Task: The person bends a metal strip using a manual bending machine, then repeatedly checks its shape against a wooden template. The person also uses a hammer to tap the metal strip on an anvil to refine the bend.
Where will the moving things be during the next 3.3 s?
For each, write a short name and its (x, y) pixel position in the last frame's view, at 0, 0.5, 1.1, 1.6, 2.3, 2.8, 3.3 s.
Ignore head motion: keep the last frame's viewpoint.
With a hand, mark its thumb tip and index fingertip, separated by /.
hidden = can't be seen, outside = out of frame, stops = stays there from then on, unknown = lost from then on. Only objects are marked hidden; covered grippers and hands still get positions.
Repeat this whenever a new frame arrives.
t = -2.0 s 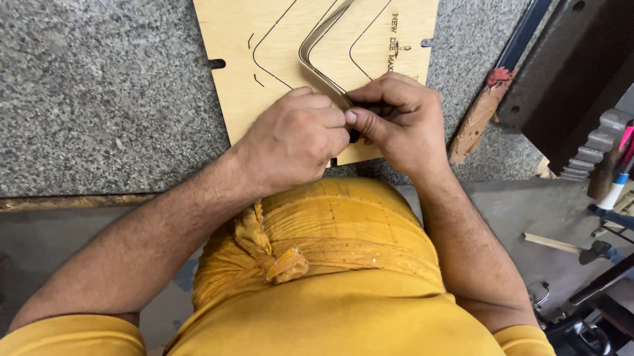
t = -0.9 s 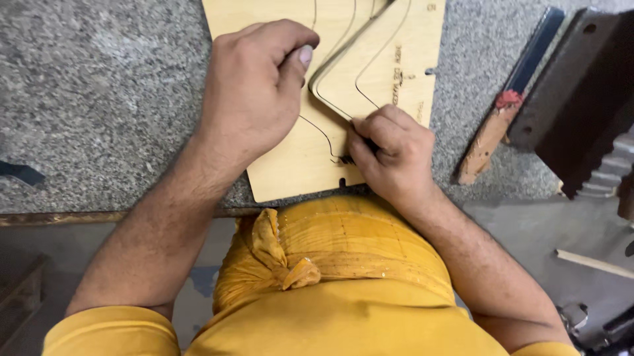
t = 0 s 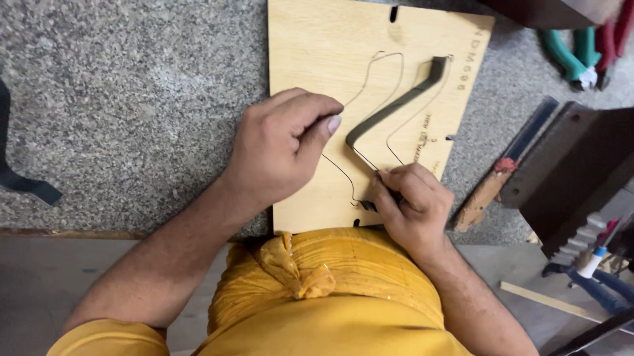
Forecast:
bent metal strip: (351, 138) (487, 231) (555, 237) (550, 230) (553, 228) (561, 223) (555, 228)
ball-peen hammer with white-taped handle: hidden outside (601, 199) outside (591, 300) (589, 302) (595, 302)
left hand: (333, 120)/(336, 110) (477, 270)/(487, 256) (533, 252)/(530, 249) (535, 240)/(524, 240) stops
right hand: (377, 180)/(385, 180) (444, 237)/(454, 235) (559, 210)/(581, 210) (585, 258)/(616, 239) (568, 302)/(599, 300) stops

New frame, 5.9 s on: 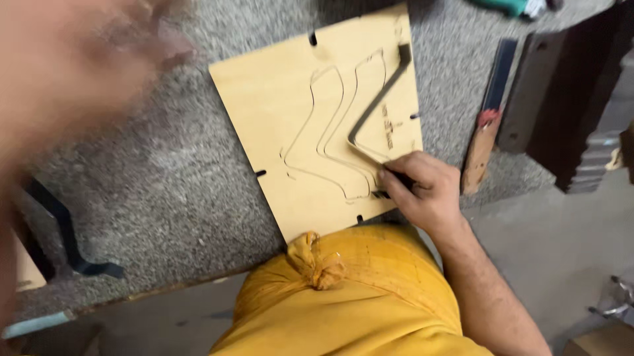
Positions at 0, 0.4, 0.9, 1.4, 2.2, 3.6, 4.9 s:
bent metal strip: (353, 137) (326, 131) (322, 140) (320, 140) (323, 142) (320, 160) outside
left hand: (172, 78)/(167, 34) (324, 172)/(343, 158) (325, 183)/(330, 172) (324, 180)/(331, 170) (323, 176)/(332, 169) (328, 128)/(328, 113) outside
right hand: (381, 171)/(387, 166) (372, 180)/(369, 170) (373, 191)/(371, 182) (371, 192)/(370, 183) (357, 185)/(361, 182) (358, 192)/(361, 188) outside

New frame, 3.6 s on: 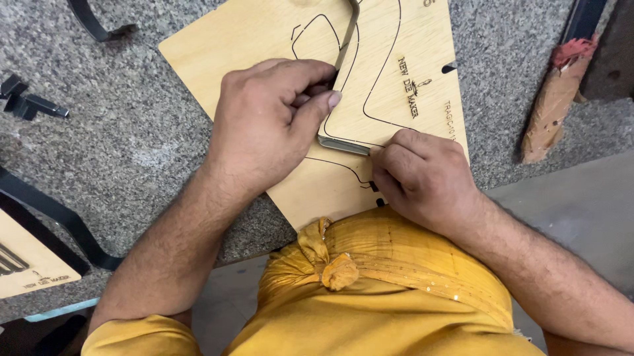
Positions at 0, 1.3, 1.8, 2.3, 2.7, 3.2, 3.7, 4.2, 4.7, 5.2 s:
bent metal strip: (325, 133) outside outside outside outside outside outside outside outside (360, 194)
left hand: (329, 93)/(327, 72) outside outside outside outside outside outside outside outside (345, 163)/(343, 170)
right hand: (378, 168)/(381, 163) outside outside outside outside outside outside outside outside (433, 190)/(428, 172)

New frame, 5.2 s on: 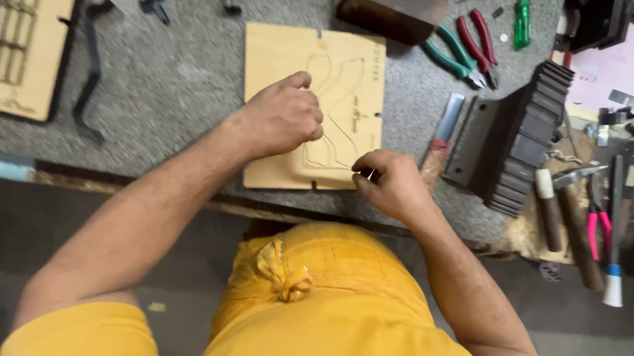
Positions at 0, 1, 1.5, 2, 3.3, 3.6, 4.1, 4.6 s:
bent metal strip: (306, 153) (312, 123) (313, 125) (314, 124) (305, 102) (307, 102) (314, 97) (383, 112)
left hand: (307, 123)/(303, 129) (305, 119)/(305, 118) (304, 120)/(304, 119) (307, 114)/(307, 117) (308, 95)/(306, 85) (307, 90)/(306, 82) (309, 96)/(311, 88) (385, 114)/(390, 106)
right hand: (353, 171)/(354, 158) (335, 158)/(334, 151) (334, 158)/(333, 151) (329, 144)/(333, 143) (325, 147)/(331, 146) (328, 147)/(333, 147) (326, 146)/(331, 145) (423, 140)/(419, 132)

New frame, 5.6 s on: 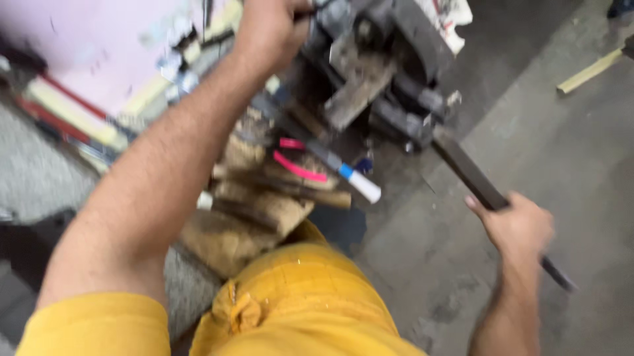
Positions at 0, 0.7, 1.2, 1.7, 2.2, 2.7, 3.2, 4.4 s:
bent metal strip: (313, 10) (315, 9) (314, 4) (315, 5) (304, 8) (286, 72) (258, 64) hidden
bending machine's steel lever: (500, 206) (504, 214) (498, 203) (500, 207) (497, 199) (498, 206) (529, 211) (486, 201)
left hand: (306, 18)/(313, 6) (307, 19)/(314, 5) (307, 19)/(314, 4) (308, 26)/(321, 9) (287, 35)/(316, 9) (280, 36)/(327, 9) (253, 44)/(271, 10) unknown
right hand: (468, 204)/(500, 210) (470, 208)/(493, 215) (469, 205)/(487, 206) (475, 215)/(493, 219) (476, 210)/(493, 215) (477, 218)/(495, 224) (494, 216)/(526, 218) (460, 201)/(477, 204)

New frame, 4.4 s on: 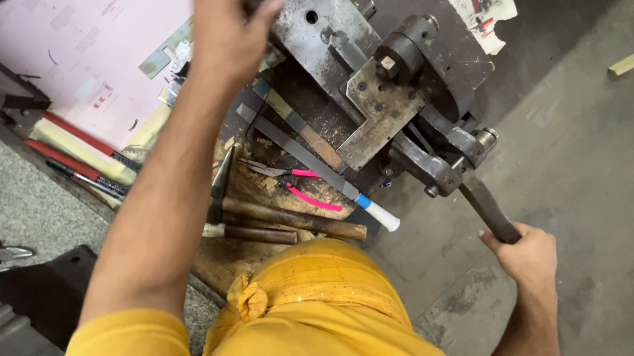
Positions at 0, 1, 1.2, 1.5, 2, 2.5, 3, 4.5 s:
right hand: (483, 234)/(502, 235) (377, 256)/(387, 245) outside outside outside outside outside outside

